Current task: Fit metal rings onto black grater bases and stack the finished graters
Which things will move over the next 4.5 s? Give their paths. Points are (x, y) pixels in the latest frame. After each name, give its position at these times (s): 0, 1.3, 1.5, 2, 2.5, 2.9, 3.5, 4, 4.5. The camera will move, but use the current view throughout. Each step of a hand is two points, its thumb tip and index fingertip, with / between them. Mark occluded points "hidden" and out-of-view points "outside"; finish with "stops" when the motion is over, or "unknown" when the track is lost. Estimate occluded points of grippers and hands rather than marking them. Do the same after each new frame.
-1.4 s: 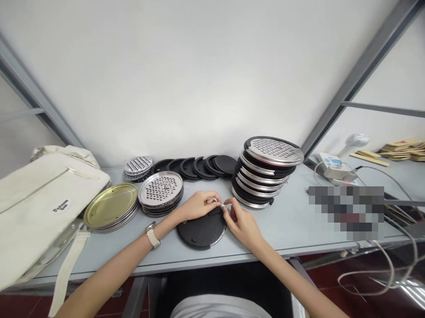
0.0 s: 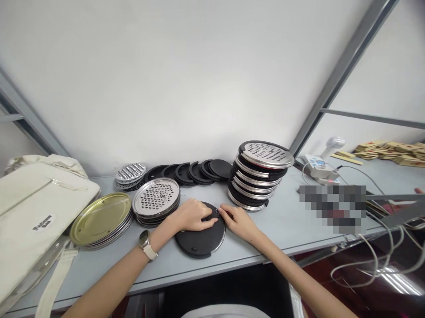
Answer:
left hand: (216, 220)/(202, 220) (219, 217)/(205, 219) (220, 217)/(205, 219) (220, 218)/(206, 219) (217, 216)/(213, 211) (219, 219)/(216, 216) stops

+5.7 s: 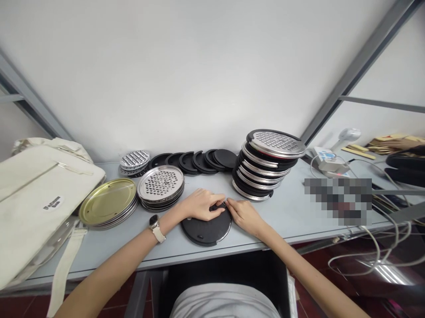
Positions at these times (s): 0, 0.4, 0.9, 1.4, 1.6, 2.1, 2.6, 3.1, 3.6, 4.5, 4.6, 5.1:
left hand: (221, 210)/(218, 207) (221, 210)/(218, 207) (221, 210)/(218, 207) (221, 210)/(218, 207) (222, 210)/(221, 203) (221, 210)/(228, 201) (222, 209)/(230, 201) (222, 209)/(230, 201) (223, 209)/(230, 202) (222, 209)/(229, 201) (222, 209)/(229, 201) (221, 206)/(224, 201)
right hand: (227, 203)/(229, 211) (228, 205)/(229, 212) (229, 206)/(229, 212) (229, 206)/(230, 213) (229, 206)/(230, 214) (229, 205)/(228, 214) (229, 204)/(229, 214) (229, 204)/(230, 213) (231, 202)/(232, 213) (232, 208)/(234, 217) (232, 208)/(235, 217) (235, 204)/(240, 214)

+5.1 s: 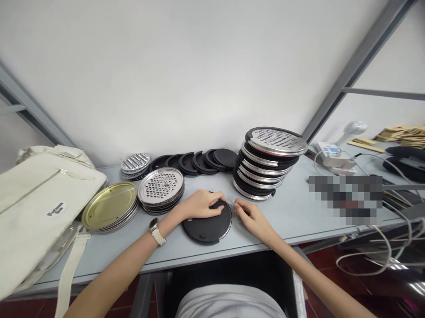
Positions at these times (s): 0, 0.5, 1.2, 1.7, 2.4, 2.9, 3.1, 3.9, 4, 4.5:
right hand: (235, 205)/(241, 215) (232, 204)/(233, 212) (231, 206)/(234, 215) (232, 208)/(240, 218) stops

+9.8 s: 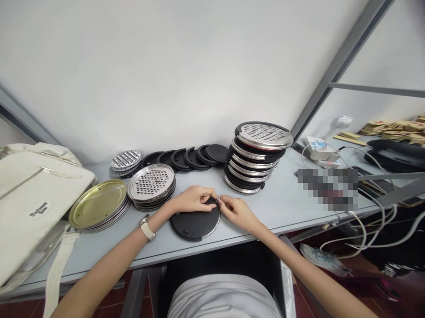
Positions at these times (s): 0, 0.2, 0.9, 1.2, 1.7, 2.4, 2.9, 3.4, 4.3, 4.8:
left hand: (213, 206)/(215, 202) (213, 206)/(215, 202) (213, 206)/(217, 199) (213, 206)/(218, 198) (213, 206)/(216, 201) (214, 204)/(216, 199) (214, 203)/(206, 202) (214, 207)/(207, 206) (214, 207)/(218, 203) (214, 208)/(217, 204)

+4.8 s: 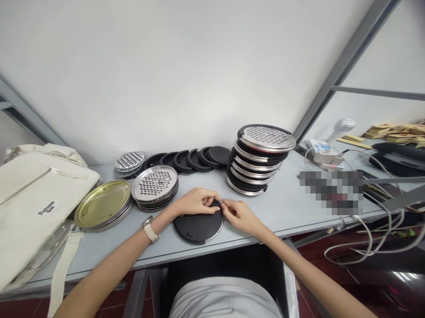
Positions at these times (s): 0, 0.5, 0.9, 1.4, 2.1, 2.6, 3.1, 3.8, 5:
black round grater base with metal rim: (199, 218) (199, 218) (196, 209) (196, 209) (200, 221) stops
left hand: (217, 210)/(219, 206) (217, 209)/(219, 205) (214, 201)/(214, 193) (212, 199)/(206, 199) (218, 213)/(210, 210) (218, 212)/(219, 207) stops
right hand: (222, 207)/(228, 216) (222, 204)/(232, 213) (225, 197)/(233, 208) (225, 198)/(233, 208) (223, 206)/(232, 215) (223, 207)/(231, 217) (225, 210)/(233, 217) (225, 208)/(232, 216) (225, 212)/(236, 217)

